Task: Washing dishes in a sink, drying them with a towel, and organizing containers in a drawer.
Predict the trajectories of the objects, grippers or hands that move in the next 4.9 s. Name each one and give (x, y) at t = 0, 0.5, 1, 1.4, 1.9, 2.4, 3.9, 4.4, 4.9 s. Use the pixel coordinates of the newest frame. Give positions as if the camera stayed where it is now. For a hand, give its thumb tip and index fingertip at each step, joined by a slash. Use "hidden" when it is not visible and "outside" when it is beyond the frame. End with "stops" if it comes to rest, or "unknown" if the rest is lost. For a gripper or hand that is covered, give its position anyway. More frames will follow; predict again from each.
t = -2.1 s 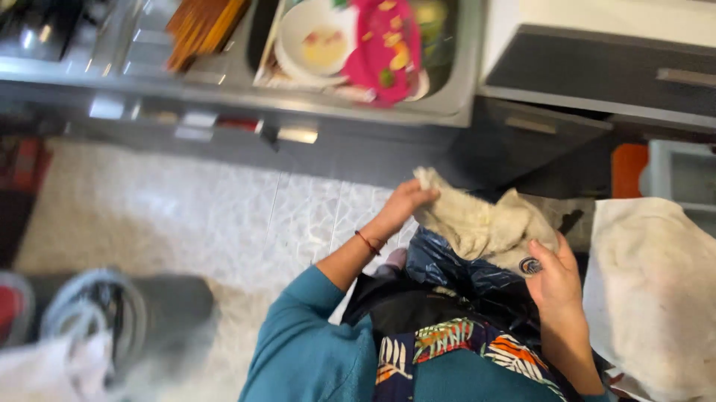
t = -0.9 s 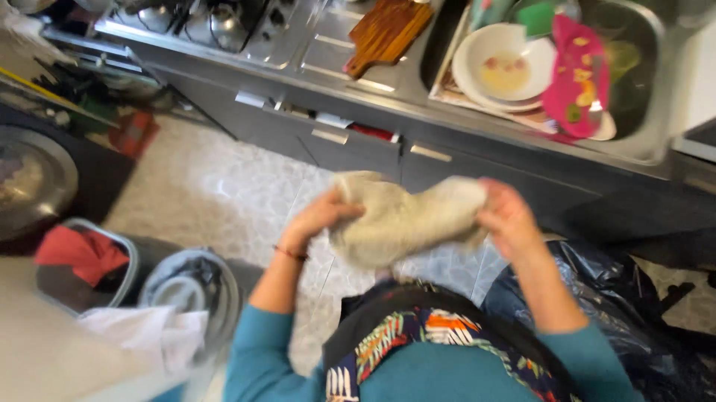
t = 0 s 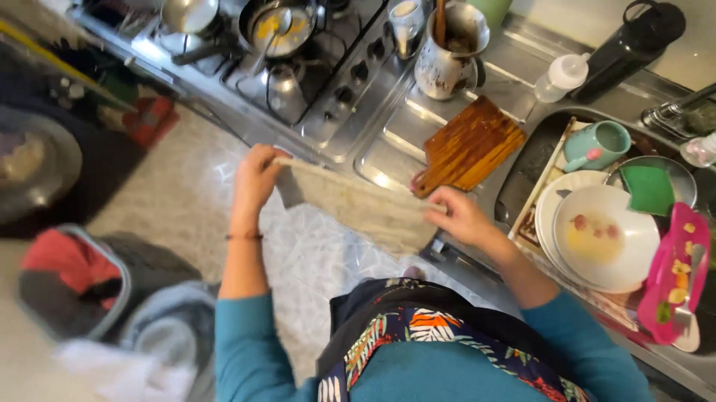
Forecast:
beige dish towel: (358, 207) (362, 177) (331, 163) stops
wooden cutting board: (472, 145) (472, 145) (479, 153) (499, 142) (502, 148) stops
pink plastic plate: (676, 274) (676, 274) (676, 274) (676, 274) (673, 279) (675, 278) (428, 173) (360, 158) (346, 12)
metal fork: (688, 293) (688, 293) (688, 293) (688, 293) (685, 276) (699, 277) (458, 181) (461, 138) (439, 147)
left hand: (286, 161)/(289, 157) (310, 132)/(313, 138) (439, 181)/(452, 149) (460, 179)/(475, 150) (634, 313)/(625, 291) (671, 307)/(667, 265) (407, 211)/(398, 185) (335, 199)/(325, 181) (327, 48)/(321, 42)
right hand: (424, 215)/(430, 204) (406, 206)/(409, 200) (466, 189)/(495, 178) (495, 183)/(515, 164) (677, 303)/(685, 301) (682, 297)/(696, 293) (443, 158)/(452, 140) (492, 114)/(490, 116) (461, 156)/(467, 137)

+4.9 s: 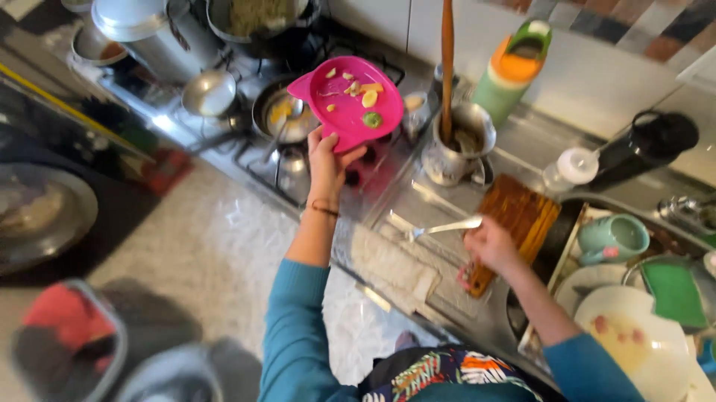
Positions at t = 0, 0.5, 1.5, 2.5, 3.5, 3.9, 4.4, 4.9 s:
pink plastic plate: (351, 103) (350, 62) (374, 78) stops
metal fork: (443, 228) (426, 238) (451, 243) stops
green sponge: (675, 291) (675, 291) (675, 291) outside outside outside outside (696, 372)
left hand: (332, 134)/(327, 127) (358, 89)/(342, 87) (483, 215)/(485, 212) outside outside outside (686, 272)/(657, 267) (622, 347)/(601, 325)
right hand: (466, 238)/(472, 218) (464, 252)/(473, 225) (555, 302)/(561, 285) outside outside outside outside (700, 369)/(705, 358)

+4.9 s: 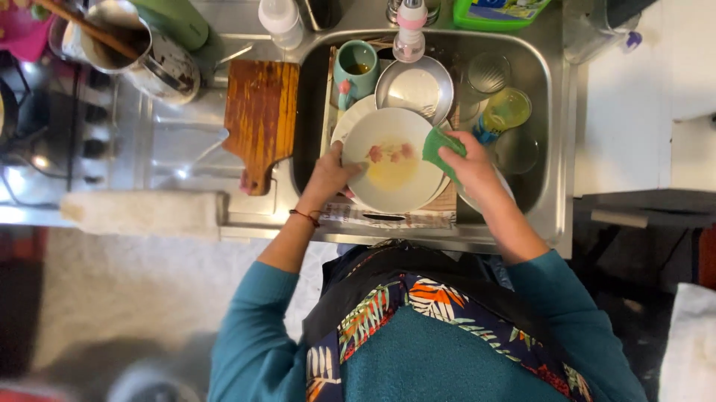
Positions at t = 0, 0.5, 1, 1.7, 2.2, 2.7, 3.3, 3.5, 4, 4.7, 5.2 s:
green sponge: (443, 150) (433, 129) (437, 103) (381, 145) (428, 82) (422, 114) (387, 156) (429, 124) (520, 123) (446, 95) (476, 132)
white bowl with pink flowers: (393, 160) (366, 115) (354, 116) (409, 121) (409, 125) (402, 124) (403, 123) (402, 138) (448, 125) (429, 131) (442, 113)
left hand: (364, 165)/(353, 155) (331, 131)/(336, 94) (312, 120)/(306, 101) (352, 98)/(352, 99) (365, 95)/(361, 97) (354, 96)/(354, 101) (356, 90)/(360, 93) (369, 90)/(376, 95) (402, 109)/(418, 103) (424, 159)/(429, 129) (437, 152)/(435, 121)
right hand: (441, 146)/(449, 134) (428, 121)/(435, 111) (441, 107)/(445, 86) (395, 156)/(377, 145) (406, 120)/(398, 102) (416, 142)/(405, 130) (385, 179)/(373, 153) (437, 147)/(415, 143) (485, 132)/(512, 98) (446, 101)/(432, 78) (485, 102)/(471, 104)

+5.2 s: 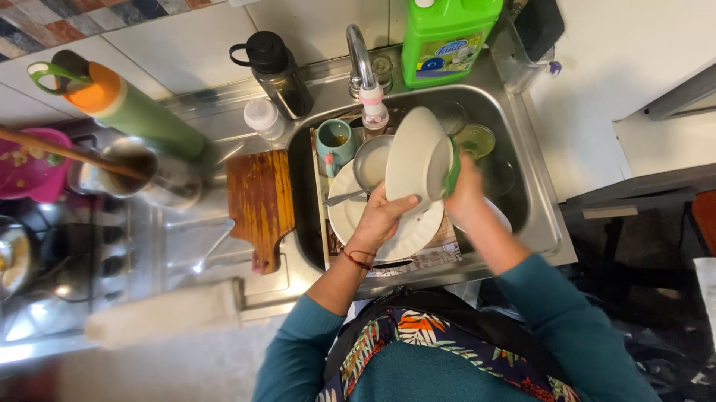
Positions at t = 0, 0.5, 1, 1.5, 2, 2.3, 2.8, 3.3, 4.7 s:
green sponge: (452, 170) (404, 170) (407, 158) (462, 170) (477, 204) (471, 178) (419, 191) (371, 202) (428, 165)
white bowl with pink flowers: (418, 161) (416, 149) (414, 159) (428, 162) (429, 171) (416, 184) (412, 189) (410, 189) (253, 185)
left hand: (424, 195)/(414, 170) (384, 158)/(403, 155) (397, 175)/(399, 160) (420, 204)/(420, 190) (433, 217)/(446, 204) (397, 207)/(381, 170) (369, 171)/(367, 166) (359, 174)/(369, 173) (221, 198)/(208, 197)
right hand: (452, 144)/(441, 147) (401, 178)/(398, 149) (400, 171)/(399, 139) (471, 134)/(445, 136) (470, 169)/(458, 162) (441, 177)/(448, 162) (389, 185)/(387, 150) (376, 200)/(369, 194) (428, 172)/(431, 149)

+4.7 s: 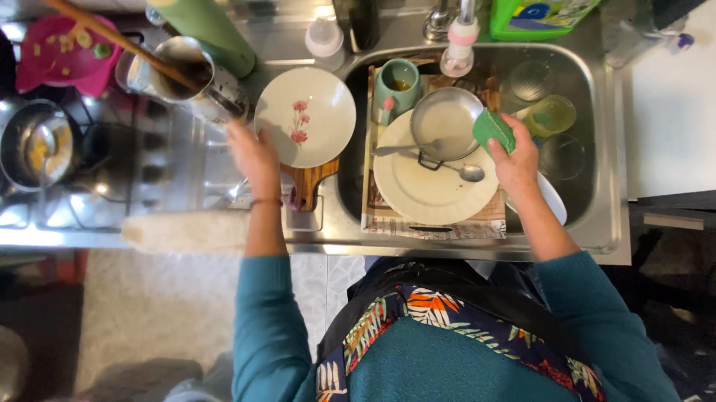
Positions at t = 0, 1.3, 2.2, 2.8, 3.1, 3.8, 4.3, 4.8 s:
green sponge: (493, 131) (487, 108) (511, 132) (523, 142) (502, 87) (473, 99) (467, 94) (474, 98)
metal fork: (407, 148) (462, 146) (421, 156) (463, 156) (432, 133) (409, 121) (415, 119) (406, 130)
metal spoon: (460, 171) (460, 171) (460, 171) (471, 156) (444, 137) (428, 138) (436, 134) (425, 138)
left hand: (265, 128)/(253, 124) (438, 172)/(434, 179) (435, 185)/(439, 180) (431, 170)/(428, 171) (423, 161)/(428, 161) (413, 166)/(414, 160) (419, 162)/(423, 160) (410, 169)/(416, 164)
right hand: (491, 138)/(502, 114) (482, 98)/(495, 97) (531, 117)/(527, 111) (539, 155)/(534, 137) (500, 132)/(503, 110) (471, 94)/(469, 80) (472, 95)/(470, 86) (481, 90)/(480, 82)

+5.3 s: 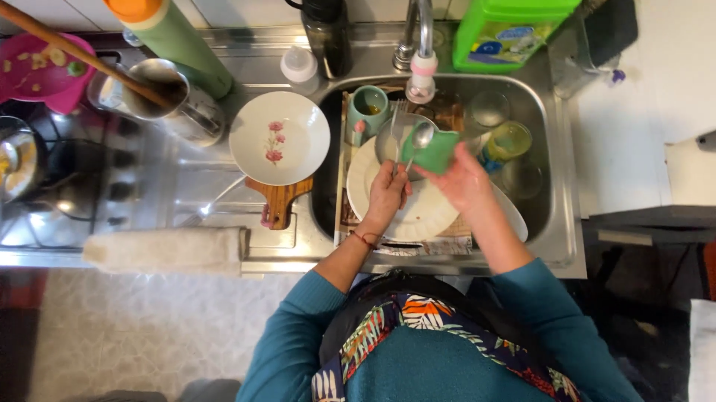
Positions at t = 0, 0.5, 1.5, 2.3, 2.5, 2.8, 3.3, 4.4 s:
metal fork: (220, 197) (220, 197) (220, 197) (220, 197) (220, 197) (240, 179) hidden (427, 147)
green sponge: (432, 150) (428, 148) (398, 181) (402, 182) (396, 183) (411, 168) (413, 157) (429, 152)
metal fork: (397, 134) (408, 144) (380, 151) (284, 122) (284, 133) (279, 153) stops
metal spoon: (418, 143) (418, 172) (386, 152) (283, 133) (287, 142) stops
left hand: (403, 173)/(405, 174) (410, 183)/(412, 190) (395, 152)/(396, 149) (274, 146)/(271, 139) (263, 154)/(265, 152) (220, 199)/(214, 188) (172, 177)/(178, 183) (405, 172)/(409, 173)
right hand: (454, 142)/(447, 146) (427, 142)/(431, 139) (398, 184)/(402, 179) (396, 186)/(403, 166) (391, 185)/(398, 166) (403, 170)/(411, 150) (417, 154)/(417, 144) (422, 144)/(434, 141)

